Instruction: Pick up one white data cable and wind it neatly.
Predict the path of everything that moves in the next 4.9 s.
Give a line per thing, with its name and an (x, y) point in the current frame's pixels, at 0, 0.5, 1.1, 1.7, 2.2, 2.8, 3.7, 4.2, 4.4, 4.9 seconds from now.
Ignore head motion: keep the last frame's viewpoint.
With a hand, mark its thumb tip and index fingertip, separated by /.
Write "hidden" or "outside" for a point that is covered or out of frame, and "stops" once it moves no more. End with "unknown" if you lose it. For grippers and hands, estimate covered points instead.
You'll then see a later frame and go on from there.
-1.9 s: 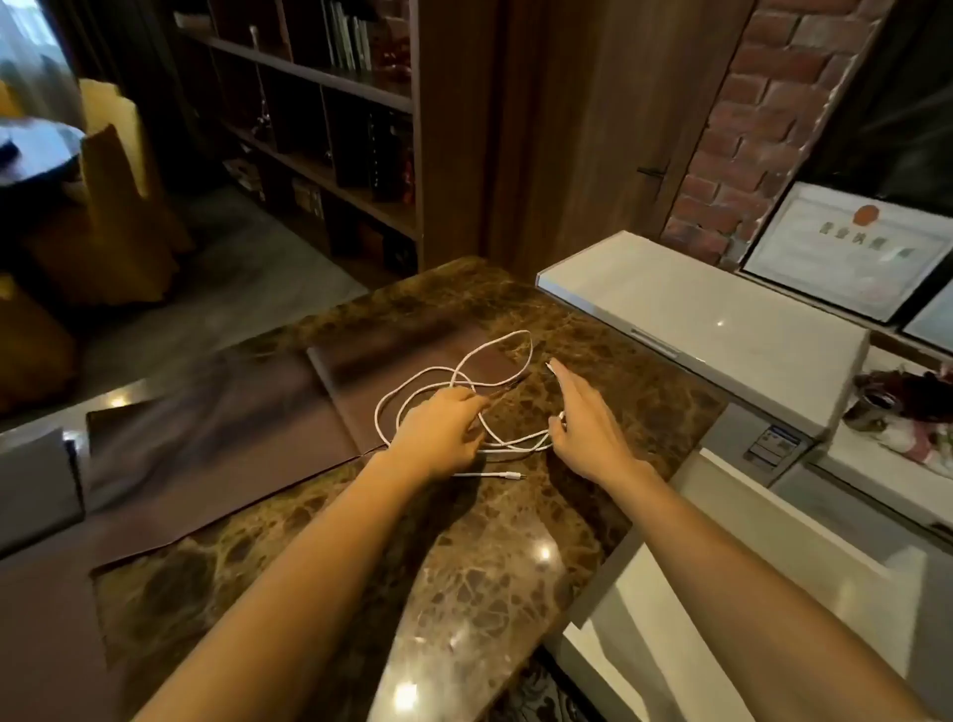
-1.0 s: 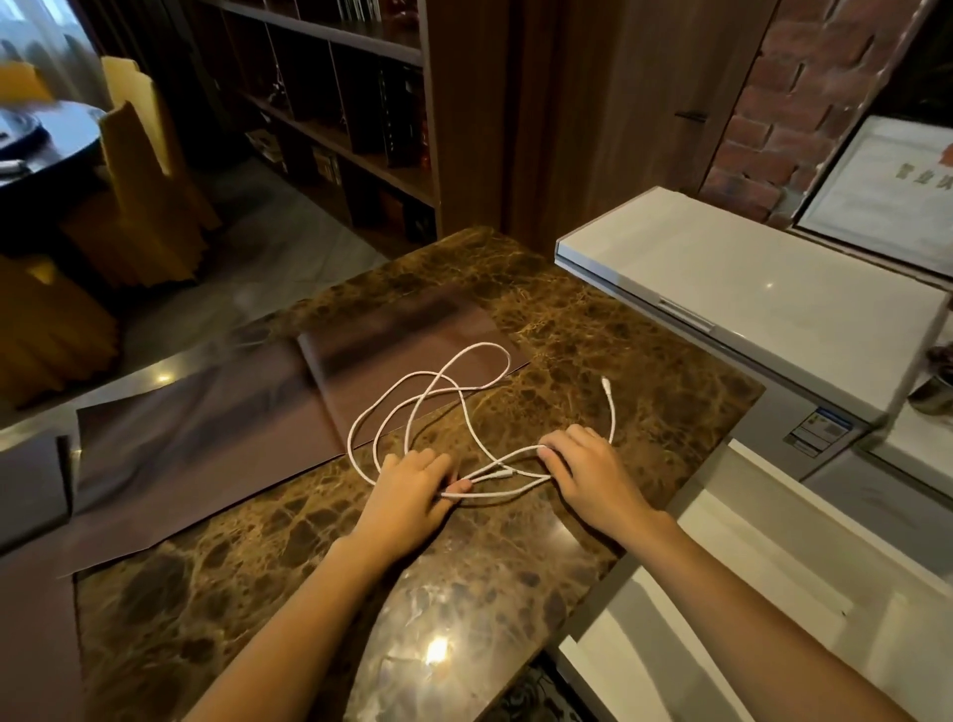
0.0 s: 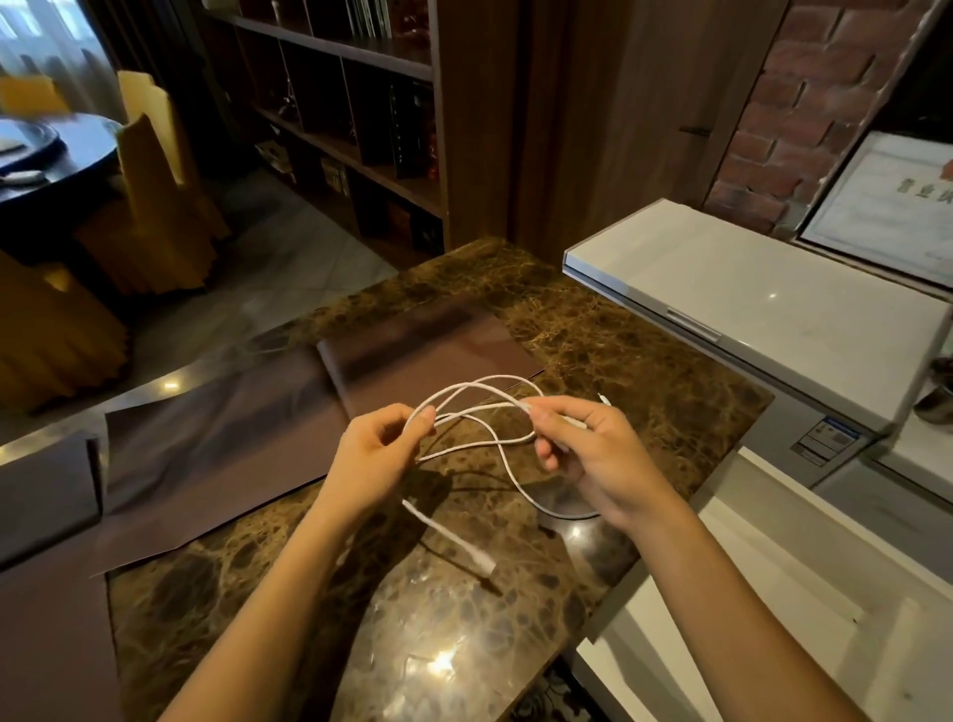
white data cable: (491, 432) (460, 415) (462, 467) (473, 538) (432, 530) (427, 547) (507, 520) (501, 523) (501, 522) (549, 525)
white data cable: (469, 399) (529, 386) (535, 363) (518, 461) (499, 461) stops
left hand: (431, 406)/(431, 443) (430, 342)/(439, 321) (430, 422)/(401, 366) (510, 294)/(517, 251) (343, 316)/(369, 314) (337, 368)/(304, 336) (544, 344)/(552, 341) (531, 349)/(534, 339) (535, 353)/(535, 348) (557, 421)/(560, 438)
right hand: (532, 413)/(515, 407) (587, 251)/(561, 240) (646, 143)/(621, 139) (528, 289)/(508, 285) (654, 273)/(647, 262) (621, 275)/(610, 263) (542, 357)/(514, 365) (561, 383)/(530, 392) (570, 358)/(547, 388) (584, 318)/(545, 336)

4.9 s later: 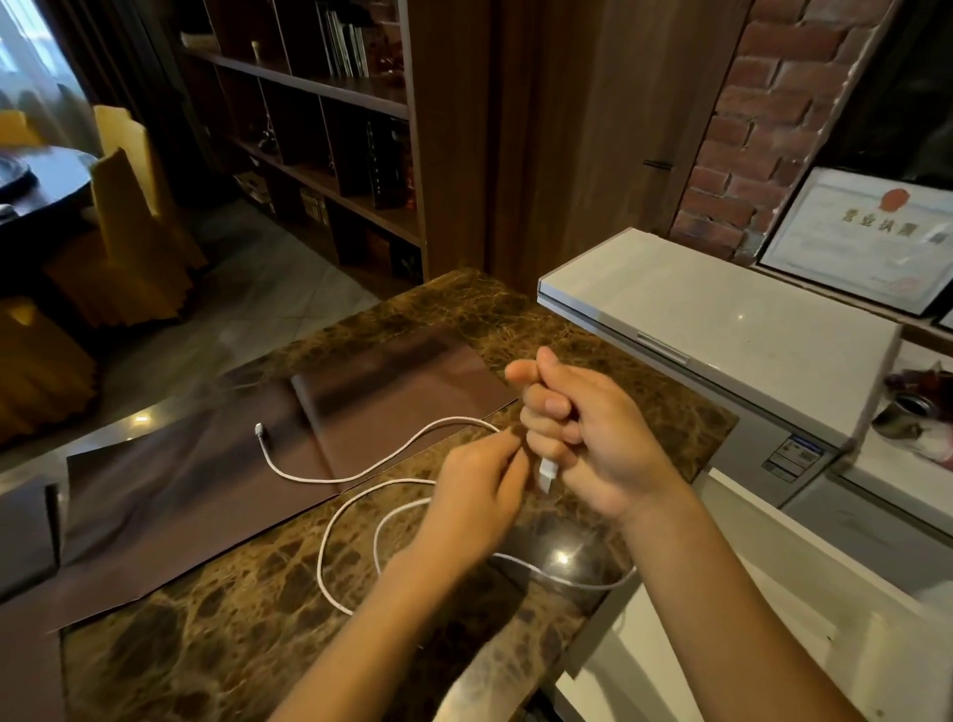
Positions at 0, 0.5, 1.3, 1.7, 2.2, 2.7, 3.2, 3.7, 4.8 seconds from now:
white data cable: (514, 561) (522, 571) (521, 528) (529, 516) (527, 528) (538, 482) (542, 490) (518, 526) (544, 481)
left hand: (525, 454)/(529, 470) (541, 472)/(534, 481) (547, 441)/(509, 467) (554, 431)/(517, 462) (565, 430)/(522, 465) (517, 453)/(530, 505) (542, 512)/(551, 551) (534, 442)/(507, 500) (540, 511)/(557, 553)
right hand: (544, 355)/(507, 374) (542, 376)/(506, 391) (515, 486)/(493, 498) (531, 472)/(490, 515) (529, 481)/(487, 532) (543, 454)/(507, 479) (545, 400)/(522, 416) (515, 479)/(500, 524) (567, 374)/(548, 404)

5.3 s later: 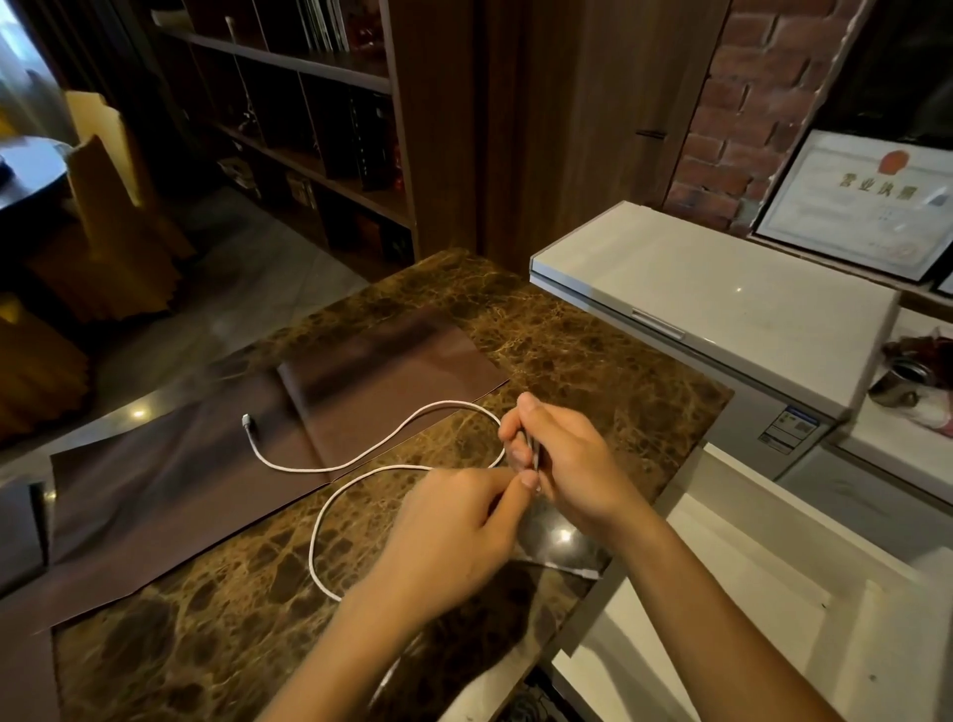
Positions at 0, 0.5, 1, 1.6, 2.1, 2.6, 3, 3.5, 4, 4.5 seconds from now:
white data cable: (535, 454) (497, 493) (504, 446) (532, 447) (531, 460) (495, 515) (474, 528) (485, 479) (531, 454) (499, 460)
left hand: (539, 471)/(512, 527) (542, 377)/(481, 441) (508, 387)/(488, 470) (542, 476)/(539, 537) (527, 459)/(496, 531) (522, 427)/(484, 467) (513, 418)/(441, 460) (501, 442)/(502, 494) (503, 474)/(534, 485) (470, 458)/(494, 478)
right hand: (519, 395)/(500, 437) (494, 437)/(460, 500) (511, 426)/(515, 486) (554, 343)/(547, 390) (518, 399)/(506, 443) (485, 487)/(481, 513) (464, 465)/(447, 535) (498, 442)/(521, 515) (546, 416)/(575, 495) (531, 427)/(508, 476)

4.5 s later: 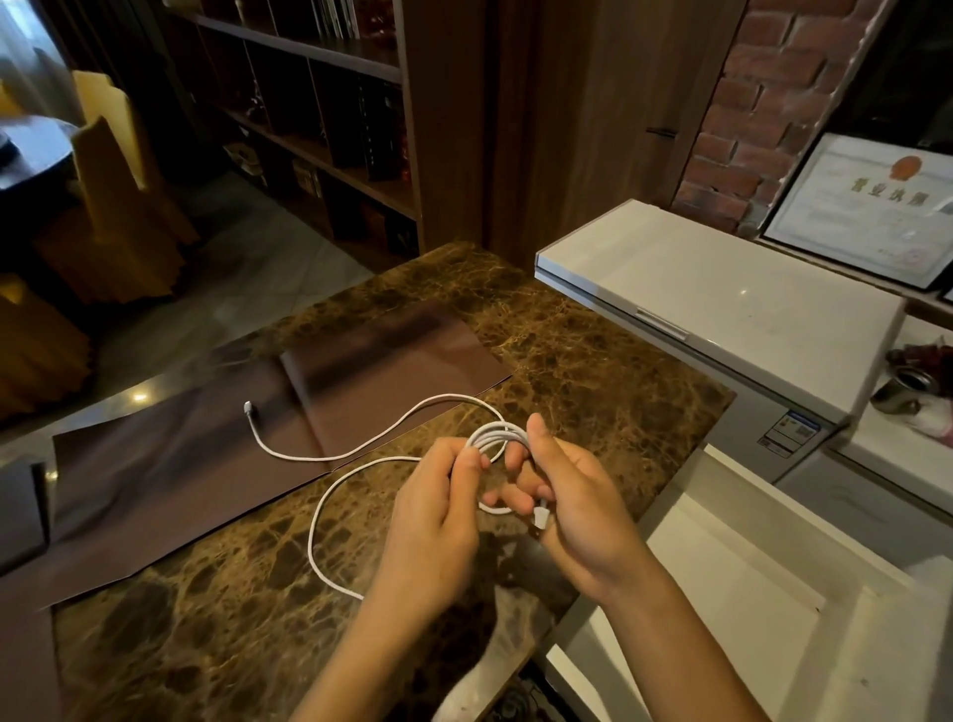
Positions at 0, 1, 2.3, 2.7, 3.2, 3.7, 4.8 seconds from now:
white data cable: (502, 454) (485, 498) (502, 477) (476, 483) (456, 486) (467, 492) (480, 497)
left hand: (472, 452)/(496, 472) (456, 470)/(476, 456) (397, 471)/(416, 475) (488, 470)/(493, 440) (427, 459)/(457, 446) (453, 462)/(484, 461) (453, 467)/(484, 475)
right hand: (534, 423)/(510, 471) (500, 443)/(500, 488) (529, 421)/(522, 468) (486, 433)/(473, 483) (506, 480)/(484, 493) (478, 501)/(478, 484) (516, 475)/(497, 459)

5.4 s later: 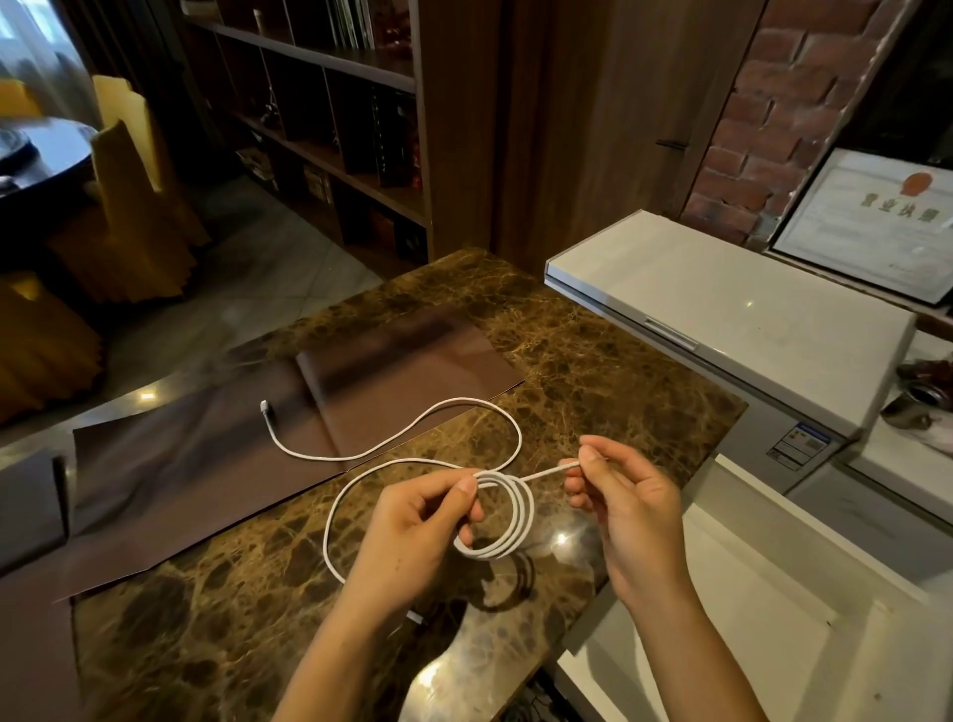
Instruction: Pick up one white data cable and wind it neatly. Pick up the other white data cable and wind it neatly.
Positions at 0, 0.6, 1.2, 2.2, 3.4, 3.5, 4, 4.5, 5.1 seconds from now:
white data cable: (494, 514) (477, 518) (478, 534) (400, 540) (199, 589) stops
white data cable: (439, 463) (439, 463) (439, 463) (439, 463) (439, 463) (439, 463) (439, 463) (430, 467) (476, 434)
left hand: (469, 476)/(484, 514) (455, 485)/(478, 466) (433, 524)/(447, 517) (387, 526)/(400, 489) (133, 561)/(143, 543) (155, 548)/(164, 531) (335, 509)/(340, 491) (413, 523)/(403, 479) (449, 440)/(454, 432)
right hand: (584, 455)/(578, 440) (491, 491)/(475, 471) (486, 486)/(472, 498) (392, 500)/(372, 498) (313, 504)/(305, 497) (321, 519)/(323, 512) (399, 526)/(406, 520) (458, 477)/(451, 466) (505, 439)/(496, 443)

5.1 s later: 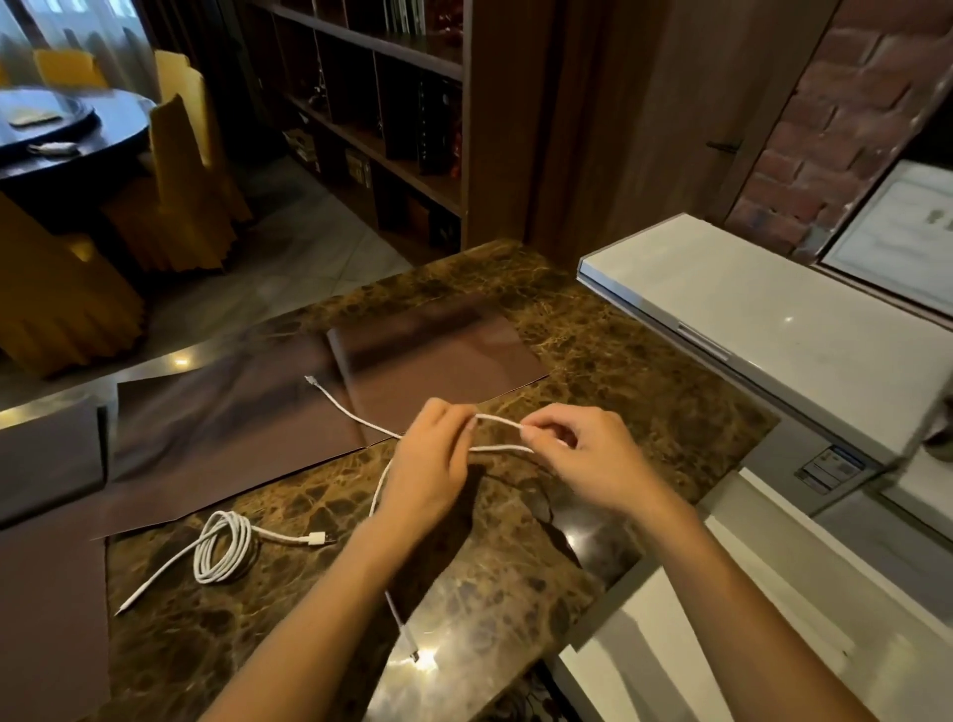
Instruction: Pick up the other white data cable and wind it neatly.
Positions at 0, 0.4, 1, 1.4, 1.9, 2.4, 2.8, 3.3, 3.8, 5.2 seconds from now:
white data cable: (499, 421) (527, 390) (522, 396) (520, 399) (507, 377) (408, 412) (408, 421) (445, 516) (415, 495) (425, 473)
left hand: (471, 425)/(476, 418) (397, 362)/(402, 351) (488, 402)/(500, 385) (491, 408)/(499, 365) (462, 370)/(477, 356) (519, 395)/(526, 383) (517, 406)/(527, 397) (550, 475)/(563, 497) (570, 474)/(561, 508) (512, 395)/(516, 455)
right hand: (527, 428)/(518, 432) (654, 408)/(648, 426) (564, 408)/(547, 430) (563, 406)/(545, 429) (551, 402)/(526, 416) (536, 406)/(513, 427) (533, 425)/(516, 447) (555, 371)/(539, 390) (565, 381)/(548, 407) (528, 429)/(521, 472)

